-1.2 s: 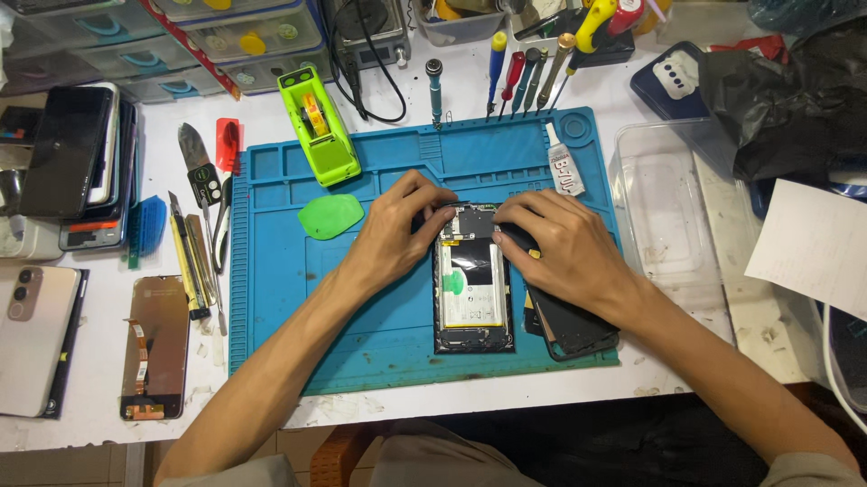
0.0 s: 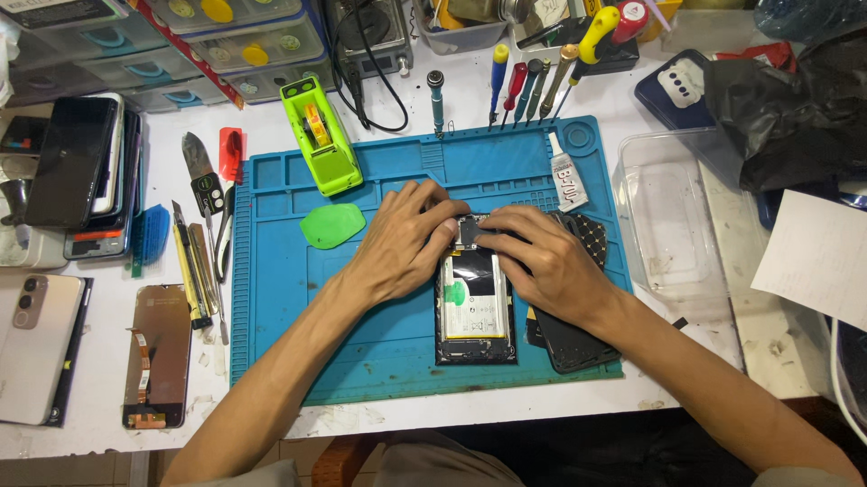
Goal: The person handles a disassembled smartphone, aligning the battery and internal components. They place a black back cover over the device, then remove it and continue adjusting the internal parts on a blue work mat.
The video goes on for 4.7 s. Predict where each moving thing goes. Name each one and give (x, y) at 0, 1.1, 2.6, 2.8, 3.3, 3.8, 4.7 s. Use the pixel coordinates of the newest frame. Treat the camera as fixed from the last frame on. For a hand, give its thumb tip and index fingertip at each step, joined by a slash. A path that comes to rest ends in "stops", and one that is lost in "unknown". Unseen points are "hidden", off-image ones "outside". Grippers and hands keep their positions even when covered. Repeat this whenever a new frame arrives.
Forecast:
left hand: (452, 226)/(469, 221) (447, 244)/(458, 236) (284, 424)/(365, 336) outside (448, 248)/(448, 221) (466, 273)/(475, 253) (447, 128)/(435, 100)
right hand: (502, 253)/(478, 251) (503, 258)/(482, 253) (530, 251)/(494, 250) (526, 258)/(490, 246) (495, 261)/(492, 254) (490, 286)/(492, 255) (490, 289)/(488, 256)

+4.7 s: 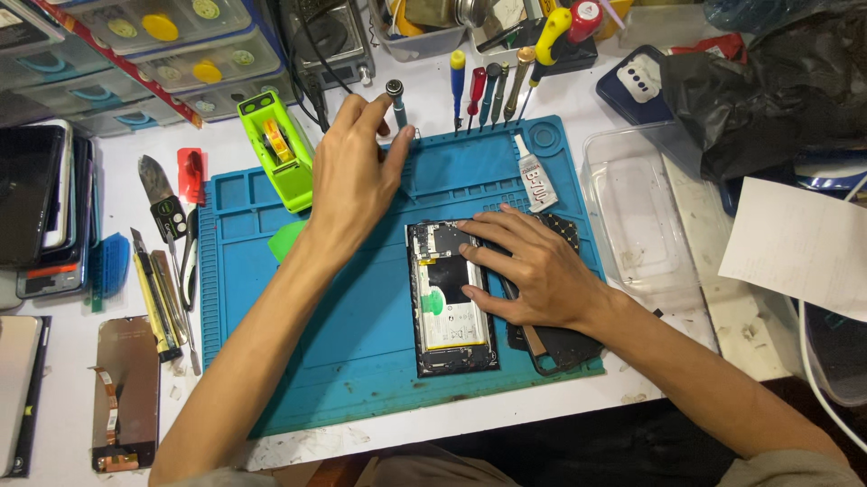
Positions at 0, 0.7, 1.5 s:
teal precision screwdriver with silver cap: (400, 112) (403, 127) (412, 140)
left hand: (408, 135)/(394, 108) (421, 129)/(389, 132) (415, 153)/(410, 135)

